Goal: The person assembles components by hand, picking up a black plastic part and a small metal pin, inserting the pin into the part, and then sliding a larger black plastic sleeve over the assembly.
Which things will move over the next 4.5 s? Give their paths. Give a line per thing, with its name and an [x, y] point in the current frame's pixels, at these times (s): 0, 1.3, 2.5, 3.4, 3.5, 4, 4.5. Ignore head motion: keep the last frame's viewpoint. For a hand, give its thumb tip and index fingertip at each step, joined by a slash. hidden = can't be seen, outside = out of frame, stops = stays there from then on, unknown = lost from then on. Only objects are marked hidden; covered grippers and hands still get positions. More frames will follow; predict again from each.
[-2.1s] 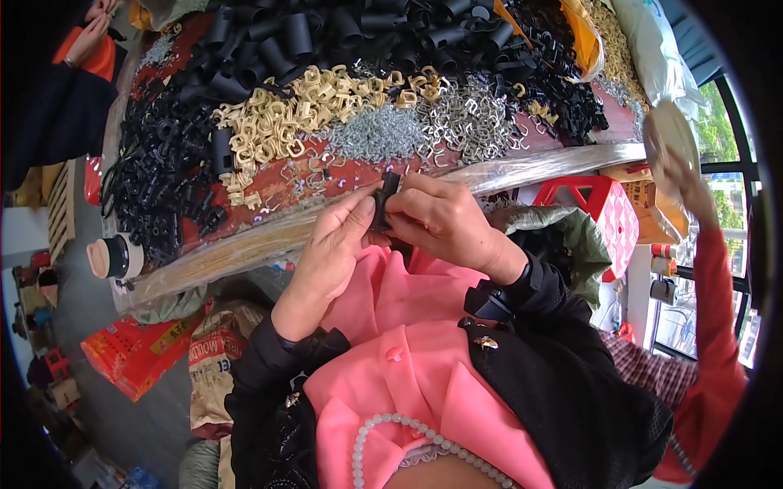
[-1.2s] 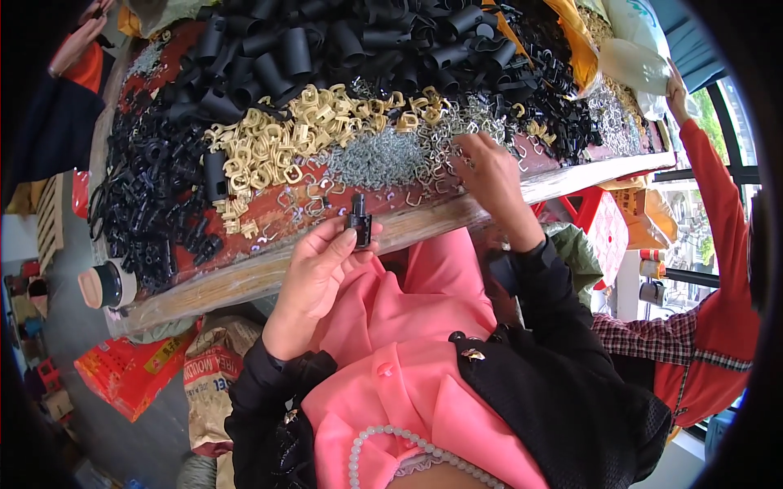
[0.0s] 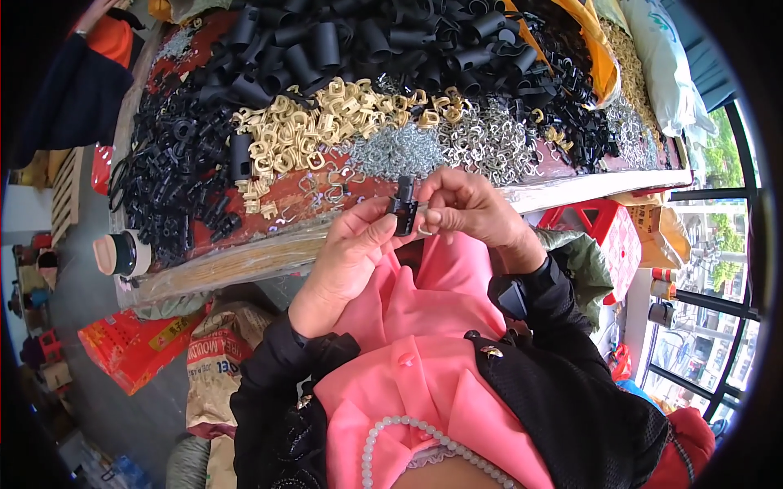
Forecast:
black plastic part with stem: [404, 208] [407, 227] [229, 224] [323, 213] [352, 218] [382, 237] [399, 289]
U-shaped metal pin: [421, 221] [412, 239] hidden hidden hidden hidden hidden
beige plastic clip: hidden hidden hidden [355, 219] [383, 226] [408, 242] [402, 290]
left hand: [383, 217]/[400, 199] [390, 239]/[404, 219] [243, 236]/[227, 221] [310, 228]/[326, 208] [333, 230]/[351, 210] [366, 244]/[384, 230] [379, 277]/[400, 281]
right hand: [430, 210]/[424, 204] [426, 239]/[430, 233] [405, 260]/[409, 249] [397, 246]/[399, 225] [396, 248]/[401, 218] [410, 265]/[407, 226] [416, 312]/[396, 278]

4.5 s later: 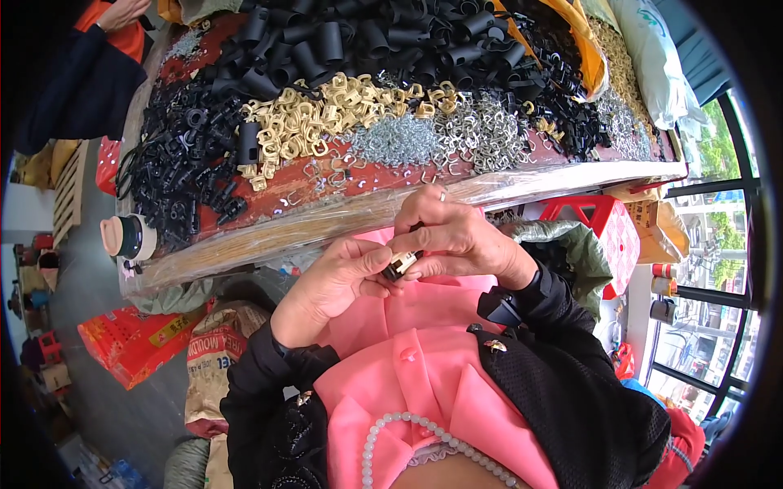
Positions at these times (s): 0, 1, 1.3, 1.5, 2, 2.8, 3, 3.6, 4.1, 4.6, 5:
black plastic part with stem: [399, 260] [258, 188] [271, 194] [278, 203] [305, 192] [369, 185] [371, 188] [394, 204] [390, 210] [372, 203] [382, 215]
beige plastic clip: [403, 262] [263, 196] [277, 204] [283, 213] [309, 202] [374, 199] [376, 201] [383, 212] [389, 220] [373, 213] [382, 225]
small black plastic insert: hidden hidden hidden hidden hidden [405, 189] [388, 219] hidden hidden hidden hidden
black plastic sleeve: hidden hidden hidden hidden hidden hidden hidden hidden hidden [480, 84] [522, 129]
left hand: [380, 249]/[400, 256] [257, 200]/[258, 187] [271, 209]/[272, 194] [277, 218]/[277, 203] [304, 207]/[306, 194] [370, 207]/[369, 182] [372, 209]/[371, 183] [383, 217]/[397, 212] [375, 216]/[390, 218] [358, 210]/[371, 202] [369, 222]/[379, 208]
right hand: [416, 282]/[396, 248] [420, 107]/[418, 104] [420, 112]/[417, 107] [420, 111]/[416, 102] [424, 110]/[424, 100] [411, 193]/[411, 196] [395, 227]/[400, 225] [397, 218]/[400, 195] [458, 122]/[466, 105] [487, 95]/[500, 82] [535, 109]/[507, 108]

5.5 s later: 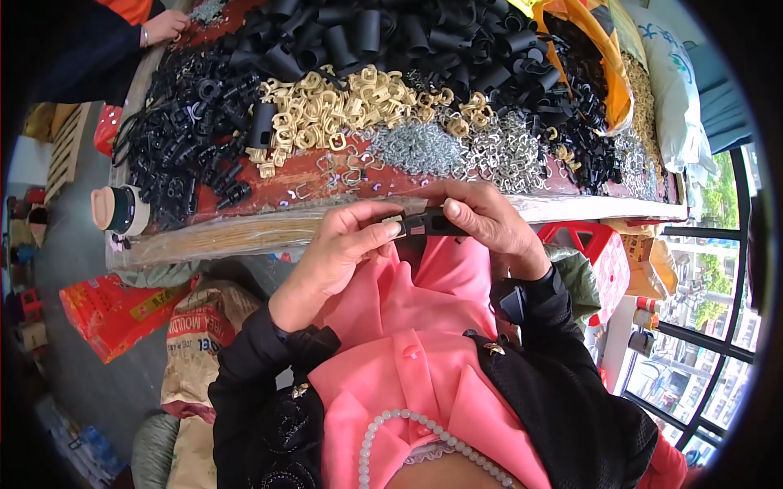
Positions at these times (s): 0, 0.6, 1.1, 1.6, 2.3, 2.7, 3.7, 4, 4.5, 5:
black plastic part with stem: [409, 225] [406, 246] hidden hidden [424, 230] [424, 224] hidden hidden hidden hidden
black plastic sleeve: [445, 224] [437, 249] [429, 261] [432, 262] [441, 248] [441, 241] [420, 266] [441, 279] hidden hidden
black plastic part with stem: hidden hidden hidden hidden hidden hidden hidden hidden [241, 193] [285, 191]
left hand: [391, 221]/[400, 209] [408, 245]/[414, 232] [412, 250]/[420, 245] [412, 231]/[418, 212] [426, 253]/[426, 216] [421, 237]/[420, 204] [436, 194]/[450, 185] [448, 213]/[460, 198] [244, 192]/[231, 171] [270, 183]/[267, 167]
right hand: [449, 206]/[425, 198] [434, 227]/[418, 220] [426, 236]/[418, 223] [438, 314]/[402, 214] [461, 271]/[421, 207] [466, 254]/[421, 203] [432, 281]/[399, 243] [445, 286]/[417, 256] [564, 284]/[571, 279] [472, 190]/[474, 183]

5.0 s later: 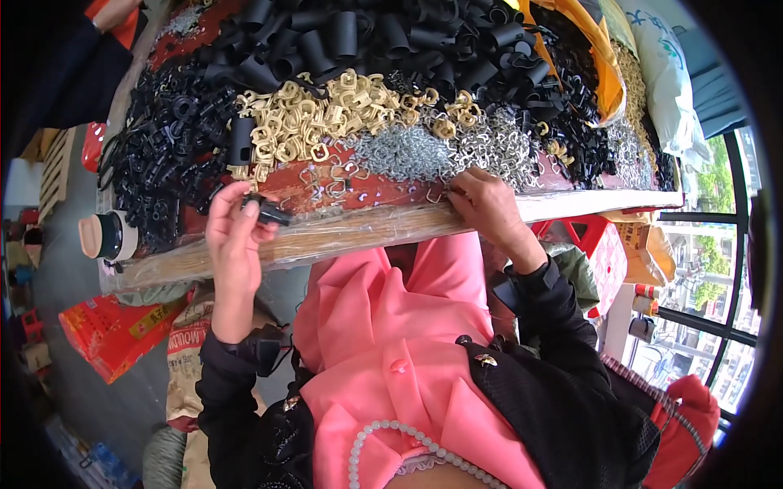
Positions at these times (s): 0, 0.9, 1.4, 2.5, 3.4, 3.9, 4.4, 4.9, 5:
black plastic part with stem: [266, 210] [407, 227] [385, 221] [385, 236] [374, 198] [414, 231] [419, 242] [416, 238] [413, 236]
left hand: [249, 203]/[245, 186] [385, 223]/[398, 213] [403, 228]/[398, 210] [407, 237]/[400, 233] [379, 204]/[382, 191] [395, 232]/[410, 222] [407, 248]/[418, 235] [403, 246]/[414, 238] [398, 245]/[410, 237]
right hand: [459, 192]/[462, 184] [435, 232]/[434, 232] [414, 221]/[410, 211] [423, 233]/[417, 250] [419, 233]/[423, 229] [423, 246]/[425, 241] [424, 260]/[429, 252] [419, 253]/[424, 247] [416, 253]/[419, 246]

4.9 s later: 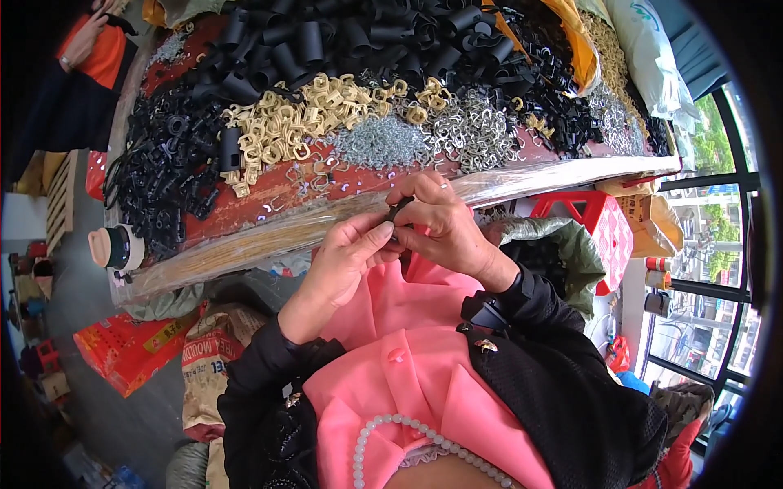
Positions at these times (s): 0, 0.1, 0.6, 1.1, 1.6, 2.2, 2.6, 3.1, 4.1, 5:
black plastic part with stem: [398, 218] [395, 216] [386, 220] [389, 211] [383, 214] [372, 204] [382, 211] [373, 207] [390, 212] [395, 226]
U-shaped metal pin: hidden hidden hidden hidden hidden [423, 190] [401, 219] [390, 226] [393, 230] hidden
left hand: [385, 225]/[397, 219] [381, 225]/[394, 219] [372, 229]/[383, 222] [375, 218]/[385, 216] [366, 220]/[376, 218] [354, 218]/[368, 207] [361, 226]/[376, 206] [353, 220]/[368, 204] [376, 226]/[392, 215] [381, 233]/[393, 222]
right hand: [402, 231]/[405, 225] [400, 233]/[401, 224] [396, 229]/[397, 221] [462, 151]/[465, 141] [469, 143]/[471, 140] [433, 179]/[436, 198] [411, 211]/[419, 231] [404, 217]/[408, 215] [400, 227]/[406, 222] [386, 260]/[389, 190]

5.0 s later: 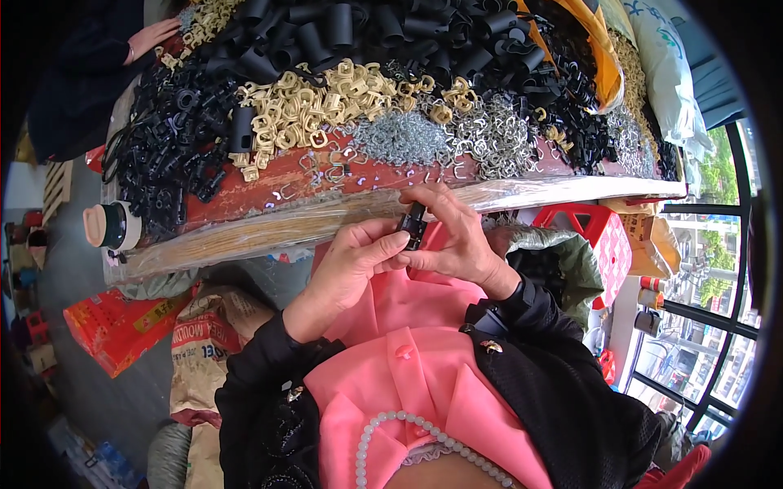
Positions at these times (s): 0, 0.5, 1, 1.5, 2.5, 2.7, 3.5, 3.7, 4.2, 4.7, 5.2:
black plastic part with stem: [412, 227] [432, 229] [427, 220] [432, 225] [433, 236] [426, 237] [388, 207] [381, 201] [393, 183] [417, 202] [400, 204]
beige plastic clip: hidden hidden hidden hidden hidden hidden [437, 114] [446, 126] [420, 208] [422, 219] [401, 212]
left hand: [398, 234]/[410, 223] [452, 487]/[503, 456] outside outside outside/[329, 475] [385, 265]/[394, 236] [380, 218]/[390, 208] [371, 215]/[381, 206] [380, 194]/[394, 183] [406, 220]/[416, 204] [393, 216]/[402, 208]
right hand: [400, 262]/[410, 189] [417, 256]/[432, 189] [415, 247]/[427, 186] [419, 253]/[433, 189] [417, 268]/[433, 195] [414, 278]/[424, 195] [447, 122]/[454, 104] [447, 131]/[456, 119] [425, 215]/[426, 205] [442, 207]/[439, 208] [474, 171]/[478, 158]

